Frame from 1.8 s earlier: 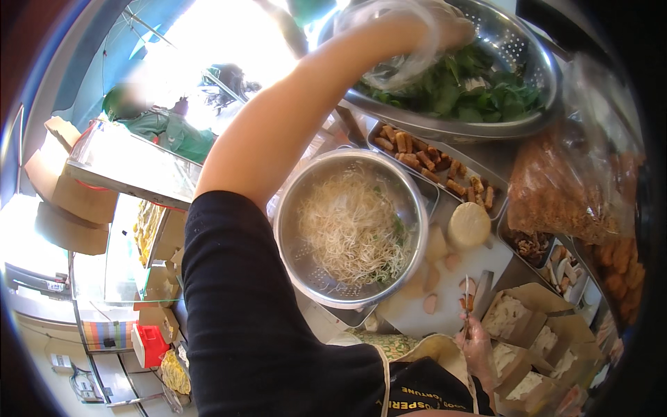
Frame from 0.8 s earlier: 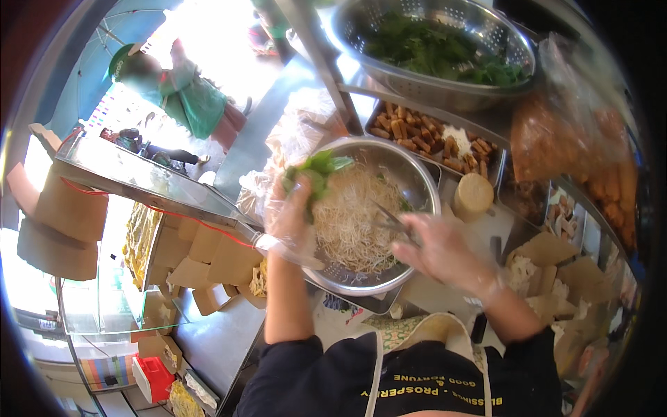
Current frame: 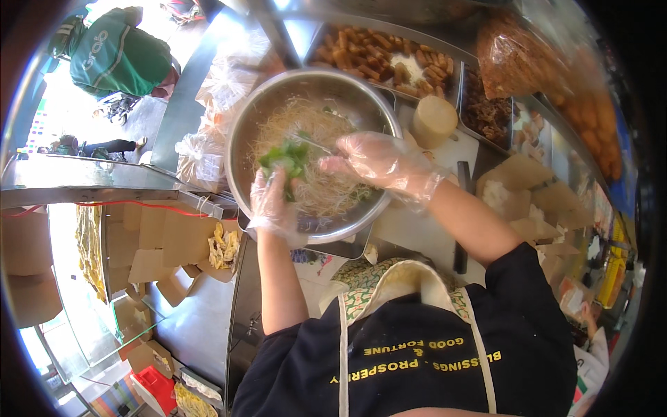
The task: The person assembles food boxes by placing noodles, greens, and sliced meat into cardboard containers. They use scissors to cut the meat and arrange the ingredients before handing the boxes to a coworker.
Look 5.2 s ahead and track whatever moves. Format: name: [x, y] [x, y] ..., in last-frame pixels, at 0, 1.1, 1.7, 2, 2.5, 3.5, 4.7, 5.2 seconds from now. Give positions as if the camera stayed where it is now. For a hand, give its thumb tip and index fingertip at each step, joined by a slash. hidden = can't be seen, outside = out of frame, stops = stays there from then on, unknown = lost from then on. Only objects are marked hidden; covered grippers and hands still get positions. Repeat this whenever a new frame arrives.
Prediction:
metal scissors: [325, 149] [323, 166] [325, 170] [325, 170] [327, 162] [325, 167] [344, 180] [365, 191]
bunch of green herbs: [285, 163] [292, 169] [298, 162] [301, 158] [300, 157] [302, 151] [321, 175] [321, 175]
left hand: [284, 167]/[277, 160] [286, 178]/[287, 172] [293, 181]/[291, 178] [301, 177]/[299, 173] [290, 180]/[290, 172] [289, 179]/[271, 159] [290, 158]/[283, 141] [277, 179]/[274, 147]
right hand: [324, 166]/[349, 162] [325, 181]/[352, 174] [325, 187]/[349, 176] [330, 185]/[351, 176] [333, 178]/[354, 173] [329, 179]/[355, 177] [358, 201]/[368, 178] [366, 212]/[384, 194]

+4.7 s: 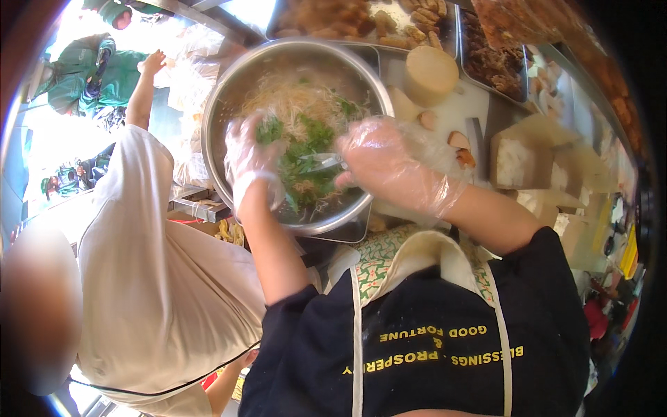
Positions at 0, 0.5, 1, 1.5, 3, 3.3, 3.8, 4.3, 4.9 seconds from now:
metal scissors: [331, 163] [355, 174] [344, 188] [371, 212] [542, 244] [523, 222] [492, 218] [489, 222] [518, 240]
handful of bean sprouts and herbs: hidden hidden [265, 132] [205, 143] [531, 217] stops
handful of bean sprouts and herbs: hidden hidden hidden hidden hidden hidden [256, 138] [268, 129] [362, 138]
left hand: [273, 144]/[262, 127] [268, 164]/[258, 131] [275, 144]/[264, 119] [197, 148]/[193, 133] [464, 170]/[459, 157] [290, 125]/[282, 111] [269, 145]/[250, 119] [284, 139]/[265, 117] [336, 161]/[317, 131]
right hand: [350, 183]/[360, 156] [358, 200]/[379, 173] [352, 207]/[357, 205] [381, 242]/[376, 223] [546, 245]/[529, 247] [530, 226]/[514, 230] [496, 223]/[484, 230] [492, 225]/[480, 234] [519, 253]/[506, 257]

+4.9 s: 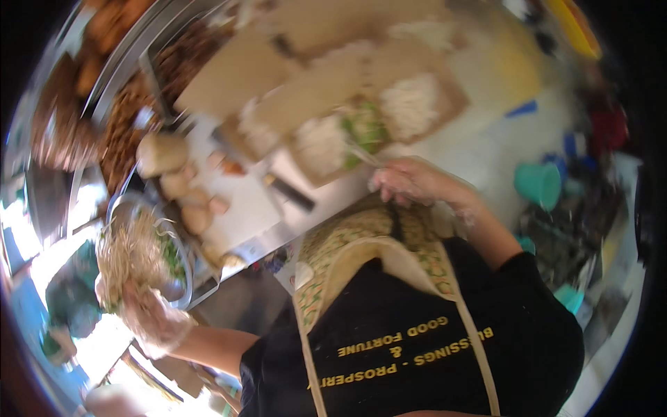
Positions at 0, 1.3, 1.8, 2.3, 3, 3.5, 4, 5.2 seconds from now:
metal scissors: [373, 162] [454, 118] [424, 111] [524, 90] hidden hidden [456, 34] [364, 113]
cardboard box of noodles: [339, 141] [339, 141] [375, 135] [489, 93] [488, 38] [469, 28] stops
cardboard box of noodles: [419, 102] [419, 102] [458, 98] [536, 96] [526, 69] [512, 41] stops
handful of bean sprouts and herbs: [363, 130] [363, 130] [395, 137] [504, 94] [499, 45] [481, 32] stops
handful of bean sprouts and herbs: [123, 261] [447, 94] [470, 98] hidden hidden hidden hidden hidden
handful of bean sprouts and herbs: hidden hidden hidden hidden hidden hidden [160, 252] [140, 263]
left hand: [126, 278]/[120, 268] [315, 142]/[301, 141] [346, 155]/[333, 152] [297, 83]/[283, 84] [322, 84]/[304, 83] [250, 143]/[241, 136] [177, 248]/[168, 242] [145, 267]/[137, 260]
right hand: [382, 176]/[383, 189] [450, 139]/[458, 125] [418, 115]/[417, 107] [518, 90]/[517, 83] [514, 44]/[510, 35] [520, 38]/[523, 32] [446, 32]/[450, 18] [351, 130]/[352, 110]

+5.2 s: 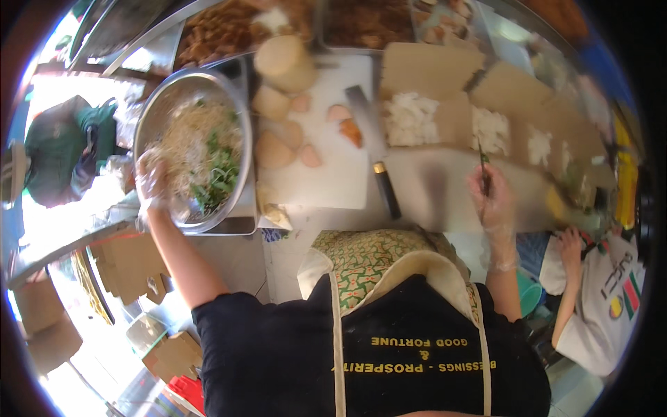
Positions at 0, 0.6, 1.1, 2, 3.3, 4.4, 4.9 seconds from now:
metal scissors: [485, 175] [474, 193] [488, 195] [514, 146] [462, 174] [509, 212] [519, 180]
handful of bean sprouts and herbs: [162, 158] [409, 105] [419, 116] [440, 119] stops
handful of bean sprouts and herbs: hidden hidden hidden hidden [179, 157] [500, 127] [502, 133]
left hand: [161, 166]/[158, 153] [419, 106]/[406, 88] [415, 105]/[406, 82] [485, 126]/[480, 113] [183, 160]/[175, 146] [498, 141]/[503, 108] [499, 124]/[504, 107]
right hand: [468, 180]/[476, 166] [468, 206]/[474, 194] [478, 204]/[480, 200] [507, 155]/[512, 141] [455, 189]/[458, 182] [507, 218]/[505, 215] [525, 190]/[507, 201]

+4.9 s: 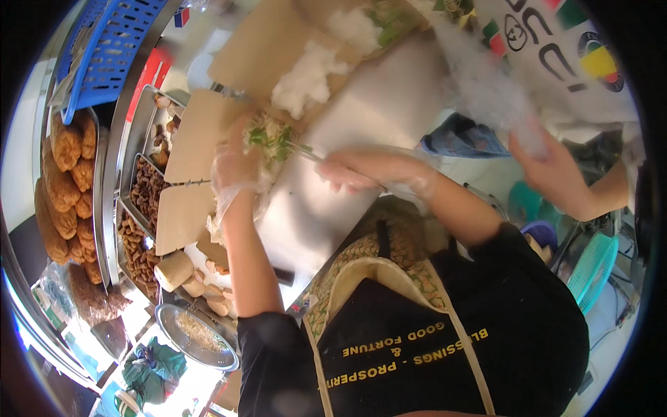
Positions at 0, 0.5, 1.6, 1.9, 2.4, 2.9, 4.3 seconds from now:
metal scissors: [315, 157] [339, 58] [299, 173] [273, 206] [250, 242] [277, 226] [315, 53]
handful of bean sprouts and herbs: [269, 139] [261, 151] stops
handful of bean sprouts and herbs: hidden hidden hidden [207, 344] [203, 330] [188, 353] [305, 72]
left hand: [256, 144]/[244, 124] [327, 56]/[317, 51] [226, 333]/[218, 330] [211, 333]/[204, 331] [211, 323]/[203, 320] [189, 353]/[185, 350] [316, 61]/[293, 70]
right hand: [321, 167]/[338, 177] [343, 69]/[343, 54] [319, 160]/[319, 155] [290, 195]/[291, 188] [272, 230]/[276, 221] [297, 218]/[301, 209] [332, 62]/[333, 51]

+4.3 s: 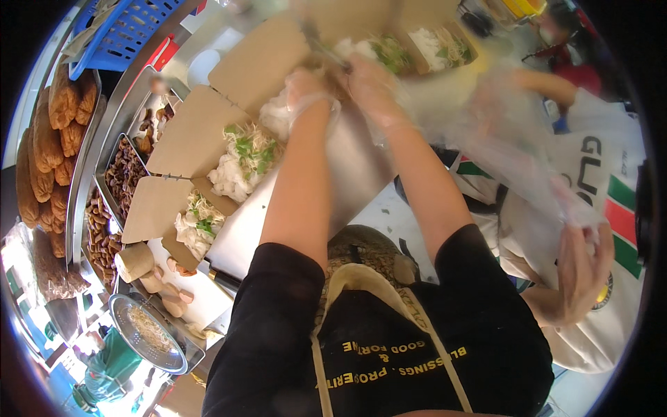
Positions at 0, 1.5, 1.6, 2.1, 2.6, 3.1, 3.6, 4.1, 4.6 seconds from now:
metal scissors: [338, 60] [364, 138] [351, 165] [248, 232] [266, 235] stops
black-handled knife: [211, 273] [211, 273] [211, 273] [211, 273] [199, 271] [196, 277] [189, 275] [206, 286] [202, 286]
handful of bean sprouts and herbs: [318, 78] hidden hidden [284, 127] stops
round slice of pork roll: [173, 305] [173, 305] [173, 305] [173, 305] [182, 299] [187, 299] [190, 283] [191, 283] [178, 297]
left hand: [329, 71]/[304, 74] [341, 84]/[333, 72] [326, 101]/[322, 85] [185, 292]/[172, 290] [203, 290]/[176, 283] [211, 289]/[180, 283] [205, 278]/[189, 274] [197, 277]/[192, 279] [180, 282]/[167, 282]
right hand: [346, 75]/[349, 65] [381, 126]/[366, 147] [358, 170]/[363, 175] [275, 237]/[266, 224] [219, 281]/[213, 265] [212, 281]/[214, 276] [203, 275]/[205, 270] [223, 288]/[220, 283] [221, 289]/[222, 282]

